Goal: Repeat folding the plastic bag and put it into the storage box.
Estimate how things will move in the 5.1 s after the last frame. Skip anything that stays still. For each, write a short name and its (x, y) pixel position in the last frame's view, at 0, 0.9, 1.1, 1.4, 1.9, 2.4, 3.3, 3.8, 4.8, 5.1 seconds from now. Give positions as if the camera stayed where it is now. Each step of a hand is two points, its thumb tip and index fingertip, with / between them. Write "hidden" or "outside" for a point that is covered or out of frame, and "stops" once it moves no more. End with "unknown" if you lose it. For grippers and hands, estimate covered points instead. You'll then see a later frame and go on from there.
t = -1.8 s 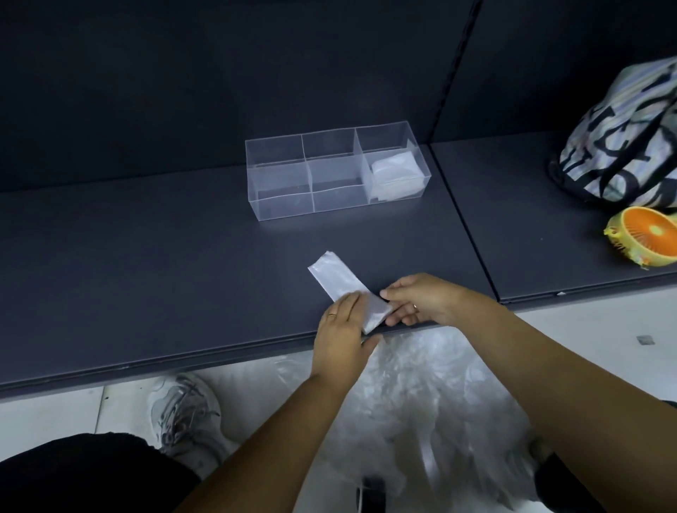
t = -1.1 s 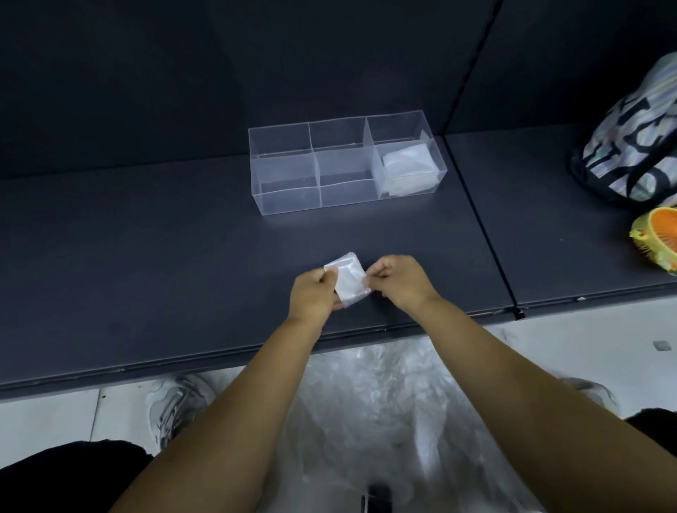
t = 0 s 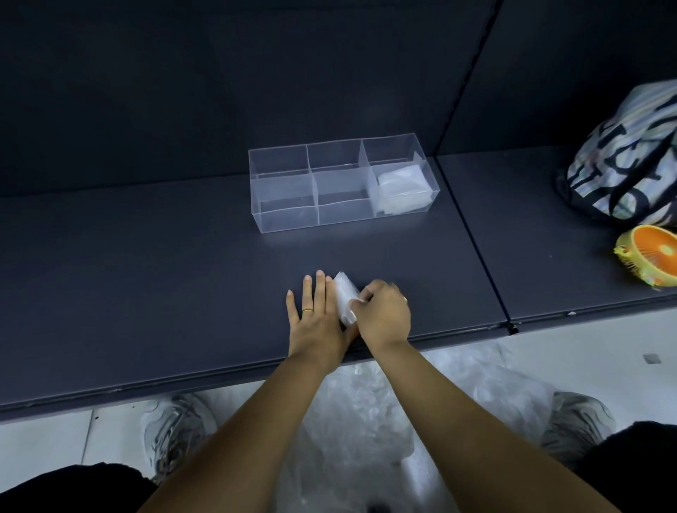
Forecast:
translucent plastic bag: (345, 297) (399, 178) (399, 186) (404, 181) stops
translucent plastic bag: hidden hidden hidden hidden hidden (365, 386) (380, 332) (416, 337) (423, 350) (418, 362)
left hand: (356, 316)/(322, 276) (360, 207)/(351, 190) (363, 223)/(350, 189) (363, 281)/(343, 248) (335, 344)/(315, 302) (344, 312)/(340, 305) (318, 267)/(321, 288) (398, 289)/(366, 255) (322, 293)/(333, 303) (354, 285)/(326, 253)
right hand: (360, 300)/(361, 299) (412, 174)/(419, 174) (420, 181)/(429, 176) (431, 180)/(444, 181) (323, 422)/(357, 389) (411, 327)/(408, 345) (413, 292)/(448, 326) (498, 254)/(476, 324) (506, 267)/(528, 293) (464, 267)/(481, 274)

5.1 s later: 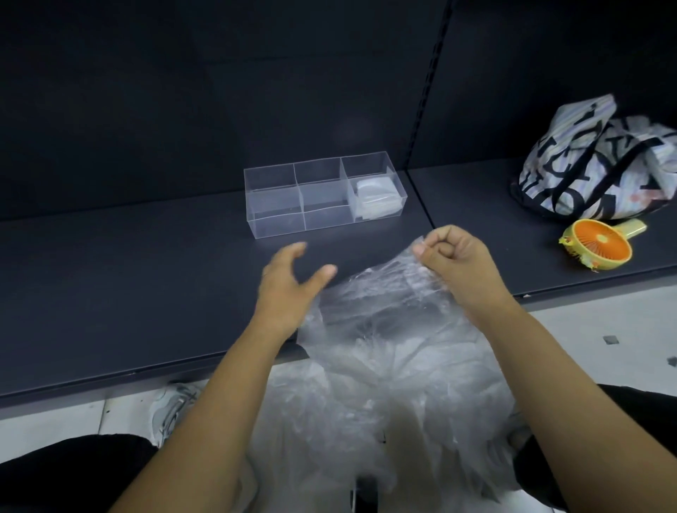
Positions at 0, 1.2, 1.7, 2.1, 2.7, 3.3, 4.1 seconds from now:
translucent plastic bag: (381, 323) (315, 286) (318, 282) (319, 289) (329, 295) (329, 303) (340, 299)
left hand: (330, 267)/(307, 245) (277, 239)/(283, 251) (281, 249)/(284, 255) (276, 257)/(280, 263) (369, 211)/(364, 235) (374, 222)/(378, 234) (329, 293)/(334, 268)
right hand: (412, 246)/(425, 249) (410, 227)/(407, 241) (421, 205)/(409, 213) (416, 213)/(419, 221) (404, 222)/(390, 235) (387, 241)/(383, 234) (421, 215)/(419, 218)

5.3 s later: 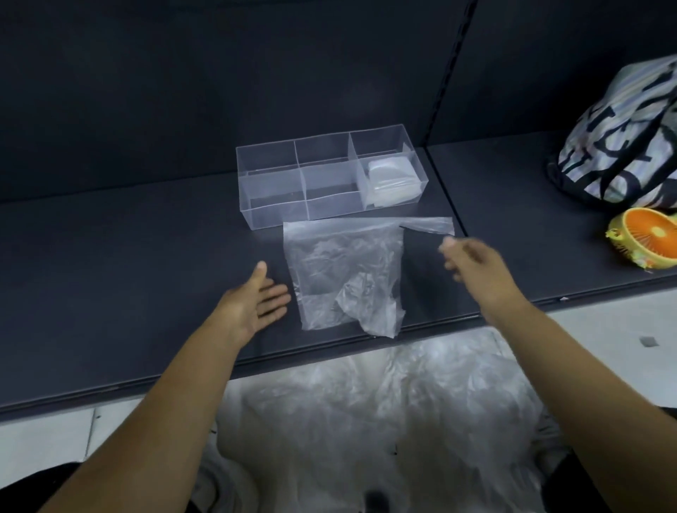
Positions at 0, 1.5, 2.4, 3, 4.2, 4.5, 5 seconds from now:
translucent plastic bag: (345, 273) (349, 284) (340, 289) (346, 288) (331, 274) (329, 272) (343, 267)
left hand: (268, 264)/(279, 284) (293, 325)/(292, 346) (314, 261)/(294, 230) (327, 309)/(310, 269) (269, 254)/(261, 259) (262, 252)/(254, 252) (292, 287)/(278, 251)
right hand: (444, 241)/(442, 256) (481, 305)/(485, 309) (361, 252)/(377, 222) (394, 267)/(411, 234) (428, 238)/(434, 251) (424, 236)/(431, 245) (284, 271)/(287, 248)

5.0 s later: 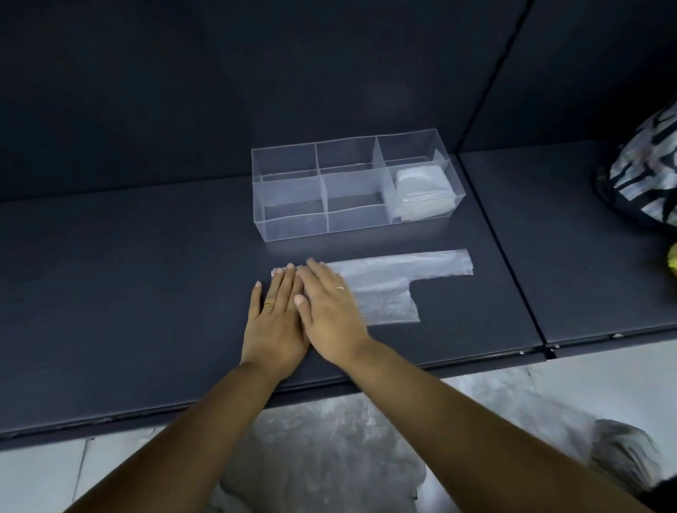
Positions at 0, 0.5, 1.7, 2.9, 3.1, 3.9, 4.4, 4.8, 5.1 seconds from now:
translucent plastic bag: (365, 288) (355, 292) (375, 313) (384, 310) (380, 310) (402, 335) (378, 327) (369, 323) (365, 325)
left hand: (308, 310)/(294, 268) (332, 322)/(292, 266) (335, 339)/(329, 361) (368, 367)/(349, 327) (370, 365)/(348, 328) (408, 380)/(386, 312) (437, 319)/(449, 311) (348, 296)/(359, 294) (315, 289)/(321, 288)
right hand: (300, 293)/(303, 265) (426, 286)/(442, 254) (420, 317)/(418, 326) (422, 324)/(444, 282) (472, 295)/(478, 272) (495, 359)/(487, 348) (477, 273)/(441, 285) (403, 333)/(399, 326) (408, 336)/(408, 329)

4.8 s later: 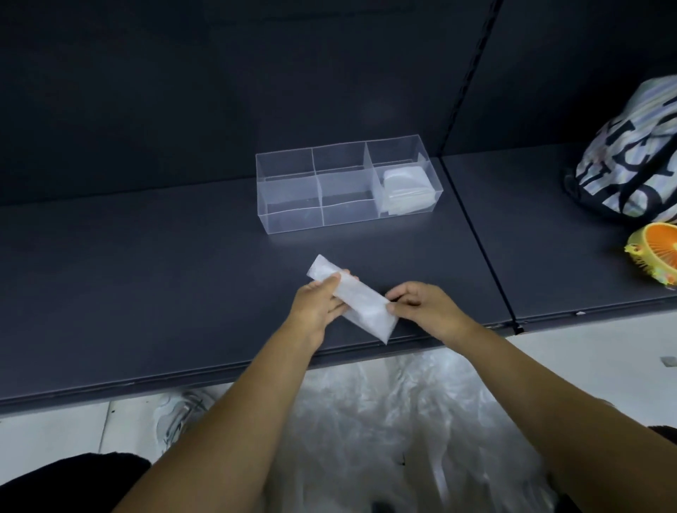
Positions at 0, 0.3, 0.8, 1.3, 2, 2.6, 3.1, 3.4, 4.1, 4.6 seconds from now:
translucent plastic bag: (358, 300) (355, 304) (356, 304) (369, 304) (367, 298) (360, 299) (362, 314) (362, 293) (355, 195) (357, 204)
left hand: (339, 277)/(349, 276) (312, 274)/(317, 273) (398, 363)/(381, 314) (367, 312)/(364, 325) (366, 308)/(356, 273) (376, 315)/(339, 275) (389, 334)/(341, 287) (374, 282)/(355, 243) (324, 223)/(318, 200) (345, 307)/(335, 272)
right hand: (387, 309)/(384, 303) (392, 313)/(392, 307) (393, 313)/(393, 309) (385, 331)/(374, 313) (377, 294)/(378, 301) (376, 303)/(382, 306) (371, 326)/(370, 319) (375, 281)/(369, 274) (364, 186)/(380, 184) (391, 267)/(396, 260)

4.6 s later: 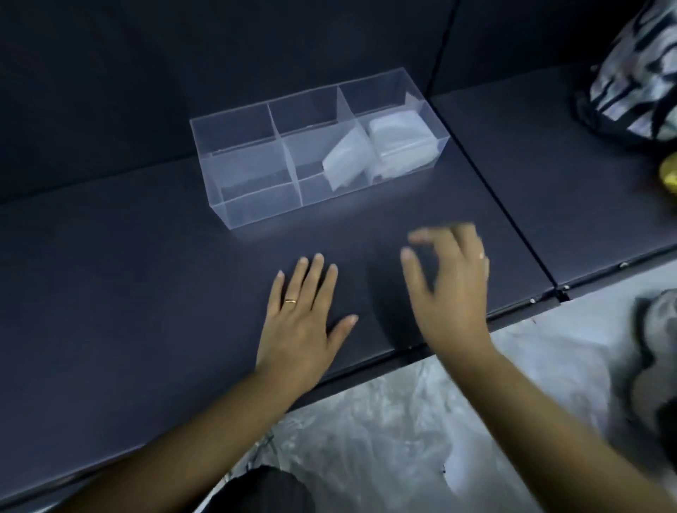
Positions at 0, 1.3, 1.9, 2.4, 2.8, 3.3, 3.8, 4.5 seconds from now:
translucent plastic bag: hidden (361, 455) (369, 485) (441, 346) (382, 284) (353, 268) (330, 306) (311, 297)
left hand: (353, 310)/(328, 265) (348, 317)/(330, 265) (342, 317)/(332, 271) (407, 305)/(392, 241) (300, 239)/(305, 251) (284, 227)/(289, 237) (335, 207)/(335, 214) (262, 226)/(262, 240)
right hand: (408, 250)/(412, 239) (346, 476)/(366, 435) (369, 436)/(383, 453) (499, 192)/(463, 232) (523, 160)/(471, 189) (435, 194)/(423, 215) (336, 190)/(347, 224) (374, 304)/(375, 287)

